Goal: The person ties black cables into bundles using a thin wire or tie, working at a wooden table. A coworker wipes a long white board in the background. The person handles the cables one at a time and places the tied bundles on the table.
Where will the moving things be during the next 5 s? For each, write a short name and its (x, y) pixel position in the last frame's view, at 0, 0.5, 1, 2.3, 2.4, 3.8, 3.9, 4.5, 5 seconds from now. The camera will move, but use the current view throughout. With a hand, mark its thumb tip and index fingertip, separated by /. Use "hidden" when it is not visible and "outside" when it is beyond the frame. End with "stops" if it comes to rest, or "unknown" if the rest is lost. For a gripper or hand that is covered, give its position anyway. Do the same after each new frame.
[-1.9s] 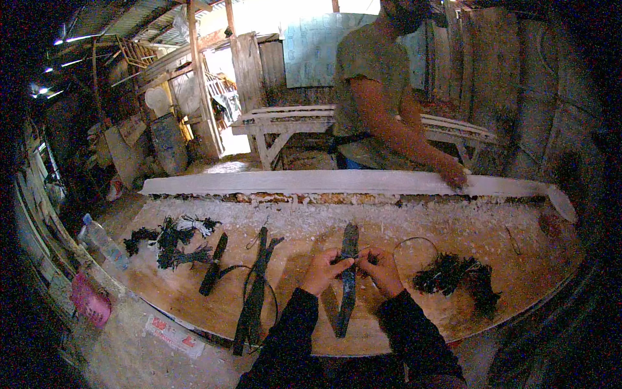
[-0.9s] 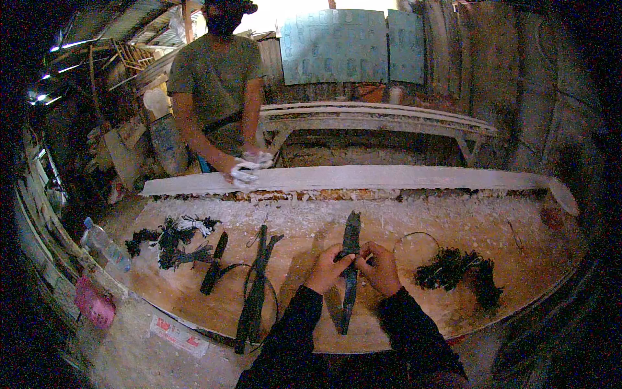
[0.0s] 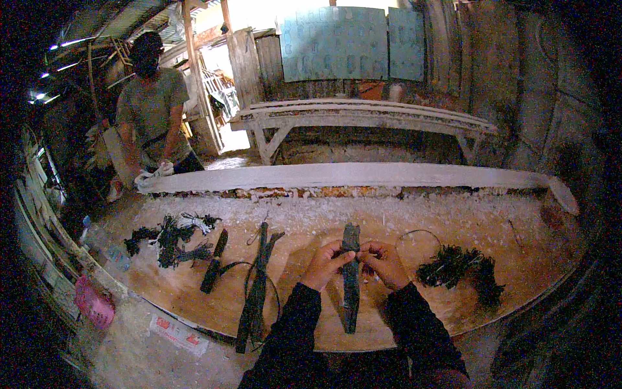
black plastic strip (main piece): (351, 272) (351, 273) (323, 255) (351, 263) (352, 263) (352, 270) (352, 268) (280, 250) (248, 259)
thin black plastic strip: hidden hidden hidden hidden hidden hidden hidden (340, 270) (364, 273)
left hand: (355, 253)/(356, 249) (355, 253)/(357, 248) (314, 240)/(322, 231) (356, 257)/(353, 246) (357, 257)/(354, 248) (355, 255)/(354, 255) (353, 251)/(354, 254) (260, 235)/(265, 235) (228, 246)/(228, 245)
right hand: (360, 254)/(360, 256) (359, 255)/(360, 258) (354, 271)/(355, 273) (360, 251)/(359, 253) (360, 251)/(360, 253) (356, 257)/(358, 261) (356, 258)/(358, 263) (360, 275)/(364, 275) (371, 268)/(383, 267)

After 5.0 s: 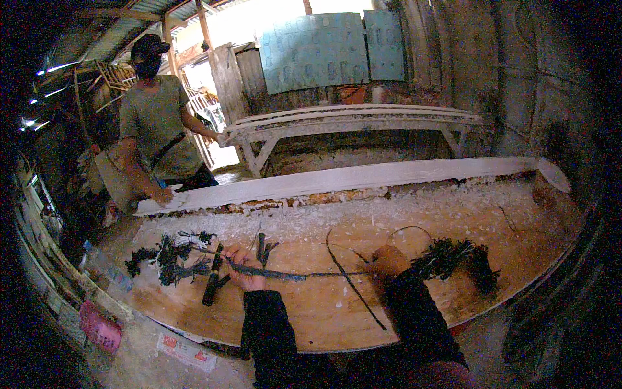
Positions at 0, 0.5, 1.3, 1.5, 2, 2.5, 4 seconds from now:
black plastic strip (main piece): (243, 269) (288, 248) (345, 263) (345, 261) (346, 262) (348, 261) (342, 264)
left hand: (223, 258)/(223, 257) (286, 242)/(290, 243) (344, 261)/(341, 255) (344, 261)/(342, 258) (343, 258)/(340, 259) (346, 260)/(344, 260) (325, 251)/(328, 248)
right hand: (364, 268)/(376, 266) (363, 266)/(368, 266) (352, 258)/(350, 260) (352, 259)/(350, 260) (350, 260)/(354, 260) (352, 262)/(357, 259) (353, 261)/(359, 259)

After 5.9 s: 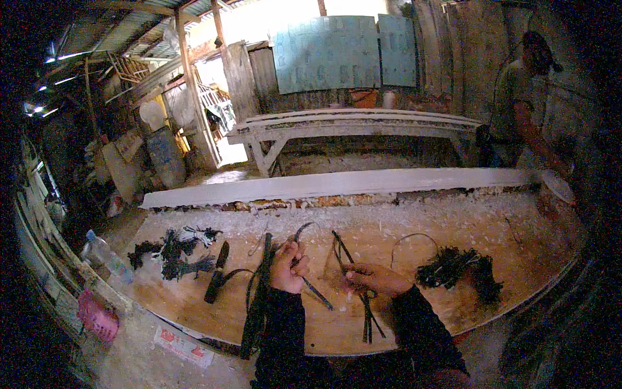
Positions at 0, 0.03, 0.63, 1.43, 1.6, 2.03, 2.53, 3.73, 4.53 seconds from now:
black plastic strip (main piece): (294, 261) (295, 260) (307, 262) (331, 240) (334, 239) (358, 240) (373, 240) (338, 239) (338, 241)
thin curved black plastic strip: (347, 273) (347, 271) (352, 299) stops
left hand: (289, 244)/(295, 245) (291, 245)/(296, 245) (307, 244)/(311, 241) (308, 243)/(311, 237) (312, 243)/(316, 240) (331, 252)/(335, 251) (333, 262)/(337, 263) (344, 255)/(343, 256) (345, 255)/(344, 255)
right hand: (349, 274)/(347, 260) (349, 274)/(348, 259) (360, 259)/(361, 249) (380, 239)/(377, 251) (388, 233)/(383, 242) (406, 225)/(396, 218) (424, 220)/(421, 209) (352, 262)/(353, 260) (353, 260)/(357, 258)

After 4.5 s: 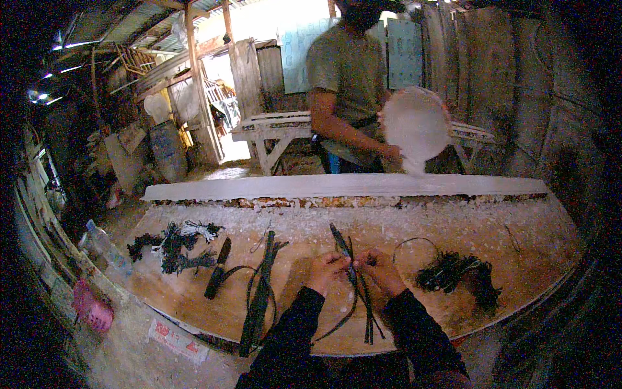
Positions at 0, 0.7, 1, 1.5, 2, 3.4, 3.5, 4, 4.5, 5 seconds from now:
black plastic strip (main piece): (341, 245) (337, 246) (338, 246) (337, 245) (330, 244) (353, 233) (357, 235) (352, 235) (360, 249) (369, 247)
right hand: (356, 264)/(360, 262) (353, 272)/(347, 262) (353, 272)/(345, 263) (352, 272)/(345, 263) (354, 262)/(357, 260) (354, 262)/(356, 262) (356, 262)/(357, 260) (358, 260)/(358, 256) (353, 271)/(353, 265) (360, 263)/(359, 258)

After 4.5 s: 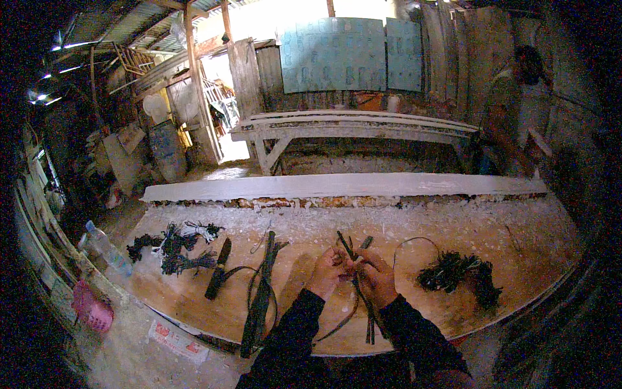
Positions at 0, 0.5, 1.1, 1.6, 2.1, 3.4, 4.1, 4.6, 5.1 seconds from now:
black plastic strip (main piece): (362, 250) (371, 248) (358, 261) (370, 252) (369, 252) (354, 257) (355, 258) (351, 261) (346, 257)
left hand: (350, 261)/(345, 256) (351, 263)/(344, 253) (355, 264)/(347, 252) (351, 262)/(341, 249) (352, 261)/(345, 253) (354, 263)/(352, 256) (352, 262)/(350, 259) (348, 258)/(348, 257) (338, 252)/(336, 251)
right hand: (355, 272)/(355, 266) (361, 264)/(361, 259) (362, 257)/(365, 256) (359, 263)/(357, 259) (356, 266)/(360, 261) (357, 261)/(358, 258) (357, 261)/(357, 258) (356, 263)/(354, 261) (353, 263)/(350, 258)

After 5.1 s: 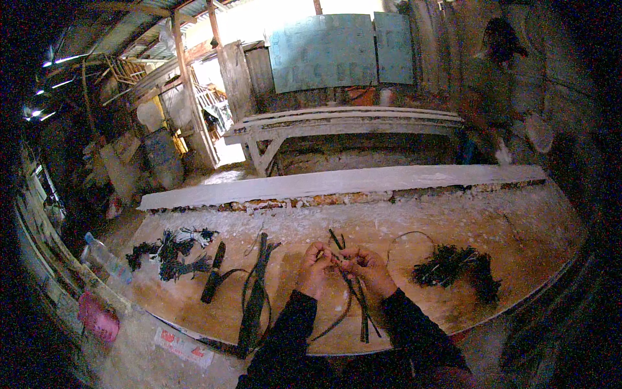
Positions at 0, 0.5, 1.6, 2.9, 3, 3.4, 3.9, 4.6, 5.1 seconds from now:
black plastic strip (main piece): (337, 256) (345, 255) (356, 252) (363, 259) (364, 258) (341, 248) (345, 253) (338, 247) (342, 255)
left hand: (329, 252)/(328, 251) (341, 258)/(342, 254) (350, 265)/(350, 252) (353, 271)/(350, 255) (355, 271)/(352, 259) (325, 243)/(319, 242) (338, 251)/(335, 250) (325, 238)/(321, 238) (336, 251)/(336, 249)
right hand: (345, 262)/(342, 257) (347, 259)/(351, 253) (359, 252)/(362, 250) (371, 248)/(375, 241) (373, 246)/(376, 238) (360, 253)/(358, 251) (355, 264)/(359, 260) (356, 254)/(355, 249) (351, 270)/(354, 268)

